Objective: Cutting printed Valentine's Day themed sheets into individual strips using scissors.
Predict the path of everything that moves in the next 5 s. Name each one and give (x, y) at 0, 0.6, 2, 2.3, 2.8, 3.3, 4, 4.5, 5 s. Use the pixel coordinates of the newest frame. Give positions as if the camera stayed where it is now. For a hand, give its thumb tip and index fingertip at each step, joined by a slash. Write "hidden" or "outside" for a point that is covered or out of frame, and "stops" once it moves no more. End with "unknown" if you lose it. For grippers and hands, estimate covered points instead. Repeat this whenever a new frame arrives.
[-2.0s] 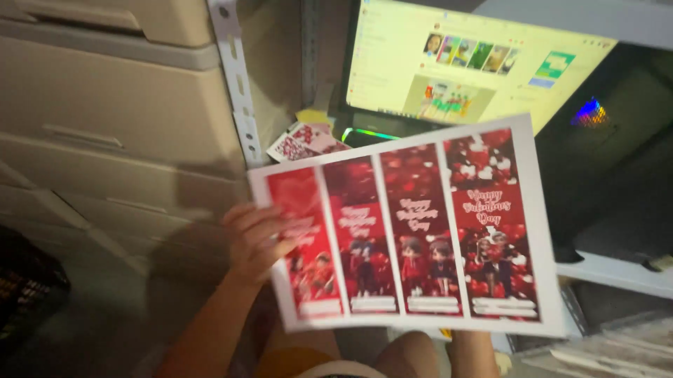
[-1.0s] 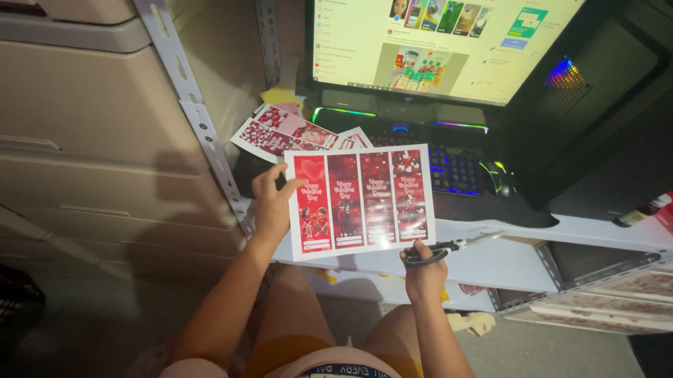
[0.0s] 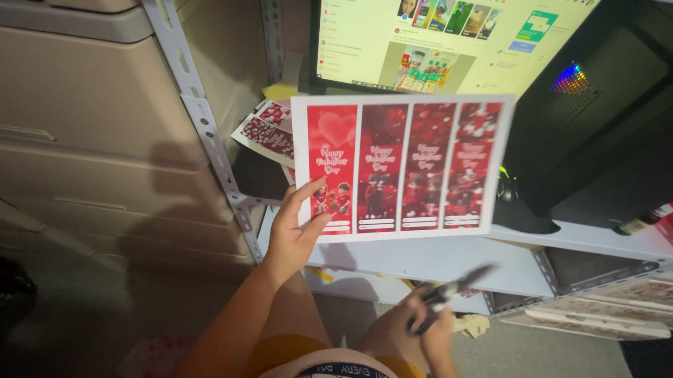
black-handled scissors: (446, 294) (371, 293) (377, 296) (374, 295) (378, 297) (379, 299) (378, 305) (381, 313) (380, 298)
printed Valentine's sheet: (400, 168) (418, 175) (393, 195) (386, 203) (434, 198) (470, 255) (436, 213) (415, 218) (409, 217)
left hand: (326, 215)/(322, 183) (341, 232)/(335, 196) (352, 252)/(347, 209) (351, 213)/(349, 166) (361, 227)/(371, 209) (370, 246)/(374, 218) (359, 237)/(366, 206) (362, 246)/(368, 216) (357, 244)/(363, 212)
right hand: (412, 300)/(411, 294) (358, 316)/(357, 313) (366, 309)/(354, 273) (358, 308)/(365, 302) (356, 306)/(372, 297) (359, 307)/(371, 297) (361, 301)/(357, 291) (363, 301)/(358, 274) (359, 297)/(354, 275)

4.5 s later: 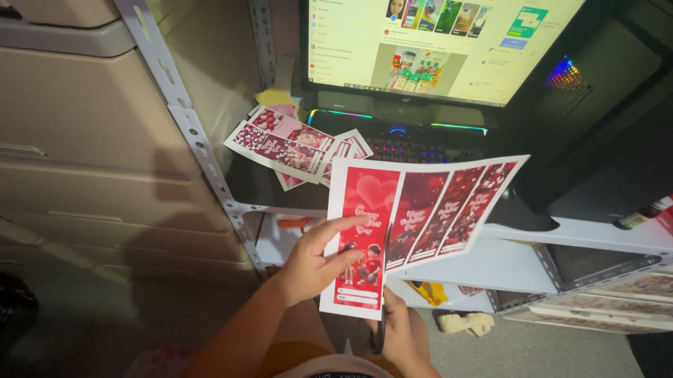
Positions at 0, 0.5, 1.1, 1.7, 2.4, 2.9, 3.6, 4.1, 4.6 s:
black-handled scissors: (381, 320) (379, 305) (374, 308) (378, 302) (373, 294) (368, 286) (373, 289) (381, 289) (480, 271)
printed Valentine's sheet: (410, 224) (404, 223) (378, 233) (395, 249) (408, 256) (420, 224) (346, 82) (364, 85) (386, 174)
bright red Valentine's strip: hidden hidden hidden hidden hidden (331, 296) (308, 149) (274, 150) (274, 150)
left hand: (358, 255)/(363, 223) (352, 252)/(357, 220) (347, 220)/(380, 213) (361, 237)/(392, 227) (357, 245)/(387, 238) (348, 250)/(389, 233) (283, 100)/(300, 76) (313, 77)/(314, 54) (346, 129)/(359, 111)
right hand: (361, 309)/(356, 281) (358, 305)/(353, 282) (352, 326)/(347, 295) (352, 323)/(353, 294) (354, 309)/(350, 292) (356, 301)/(352, 290) (360, 306)/(377, 318) (368, 308)/(384, 320) (441, 273)/(442, 269)

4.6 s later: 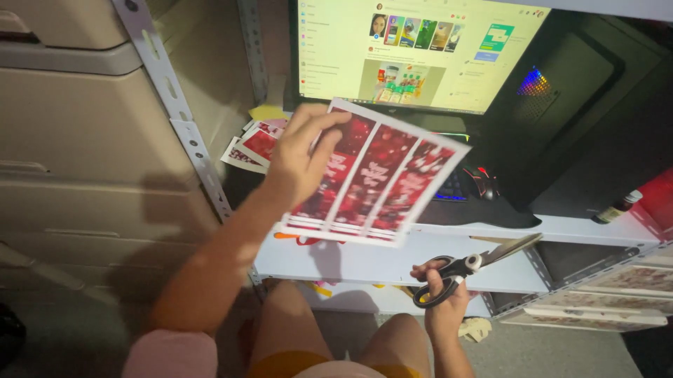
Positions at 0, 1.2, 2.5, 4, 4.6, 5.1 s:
black-handled scissors: (468, 268) (368, 298) (378, 299) (390, 305) (389, 309) (380, 312)
printed Valentine's sheet: (373, 175) (395, 178) (408, 198) (427, 238) (417, 234) (393, 239)
left hand: (335, 135)/(346, 118) (351, 210)/(327, 164) (361, 231)/(339, 184) (365, 268)/(346, 210) (370, 273)/(349, 220) (359, 209)/(387, 193)
right hand: (432, 271)/(433, 268) (361, 325)/(351, 318) (366, 314)/(367, 318) (367, 319)/(361, 290) (365, 302)/(357, 284) (356, 316)/(353, 295)

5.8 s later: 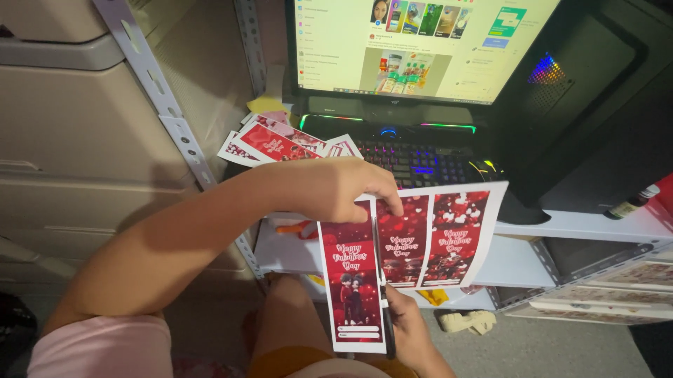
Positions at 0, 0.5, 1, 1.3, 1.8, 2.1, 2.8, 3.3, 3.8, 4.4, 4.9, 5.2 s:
black-handled scissors: (384, 297) (387, 295) (385, 292) (396, 291) (394, 293) (403, 291) (378, 309) (381, 301) stops
printed Valentine's sheet: (405, 247) (418, 252) (405, 192) (326, 111) (318, 69) (352, 91) (377, 163) (382, 177) (381, 176) (379, 178) (377, 180) (391, 197)
dark red Valentine's strip: hidden (354, 296) (336, 228) (300, 153) (274, 161) stops
left hand: (366, 215)/(398, 218) (366, 232)/(403, 240) (340, 165)/(374, 165) (276, 105)/(298, 97) (287, 85)/(287, 60) (308, 74)/(312, 63) (361, 208)/(336, 141) (357, 223)/(342, 160) (355, 222)/(339, 160) (355, 223)/(339, 162) (354, 229)/(339, 166) (365, 242)/(352, 181)
right hand: (361, 312)/(355, 291) (358, 308)/(356, 285) (366, 305)/(376, 310) (378, 307)/(387, 314) (377, 309)/(386, 315) (385, 306)/(389, 311) (364, 333)/(361, 320) (367, 327)/(363, 314) (367, 327)/(365, 316) (371, 324)/(367, 322) stops

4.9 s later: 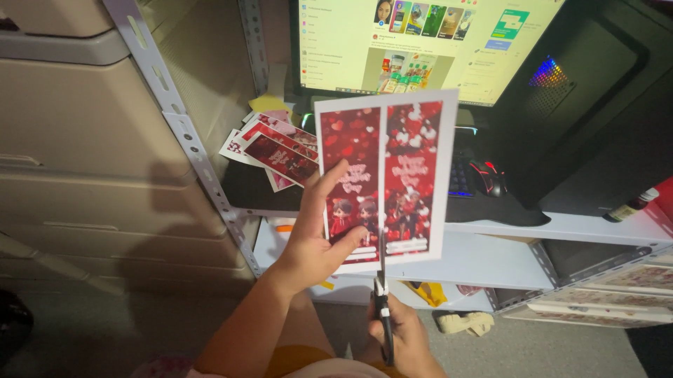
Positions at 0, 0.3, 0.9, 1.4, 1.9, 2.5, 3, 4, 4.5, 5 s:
black-handled scissors: (383, 298) (388, 300) (394, 305) (399, 310) (398, 310) (395, 310) (388, 303) (388, 293) (400, 286) (396, 288)
printed Valentine's sheet: (384, 181) (397, 198) (404, 214) (414, 224) (411, 229) (401, 240) (388, 258) (407, 259) (354, 146) (299, 102)
dark red Valentine's strip with hearts: hidden hidden hidden hidden hidden hidden hidden (365, 292) (328, 174) (285, 159)
left hand: (360, 229)/(346, 166) (371, 242)/(359, 181) (377, 255)/(368, 194) (382, 269)/(376, 206) (382, 275)/(376, 212) (367, 258)/(363, 201) (369, 226)/(400, 220) (374, 238)/(407, 236) (302, 132)/(333, 121) (270, 105)/(269, 86)
right hand: (373, 323)/(371, 321) (379, 322)/(372, 322) (372, 312)/(372, 313) (375, 310)/(373, 308) (377, 310)/(370, 302) (371, 306)/(367, 289) (367, 317)/(361, 286) (366, 302)/(361, 281) (383, 299)/(389, 307) (380, 303)/(387, 311)

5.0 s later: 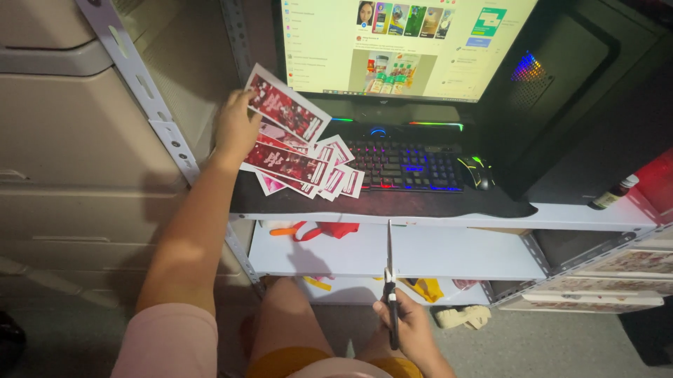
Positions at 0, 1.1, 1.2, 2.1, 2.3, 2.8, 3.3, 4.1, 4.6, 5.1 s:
black-handled scissors: (391, 289) (481, 260) (481, 259) (376, 314) (376, 309) stops
printed Valentine's sheet: (286, 107) (342, 225) (342, 225) (278, 251) (278, 255) (279, 259) (280, 259) stops
left hand: (257, 112)/(256, 93) (284, 229)/(270, 213) (283, 228)/(267, 210) (354, 251)/(338, 229) (358, 253)/(333, 225) (359, 251)/(340, 227) (362, 251)/(345, 227) stops
right hand: (376, 304)/(383, 312) (410, 270)/(425, 259) (410, 270)/(424, 260) (365, 351)/(351, 331) (368, 349)/(353, 338) (369, 342)/(356, 341) (371, 339)/(357, 343) (372, 338)/(360, 346) (373, 338)/(359, 350) (373, 336)/(361, 352)

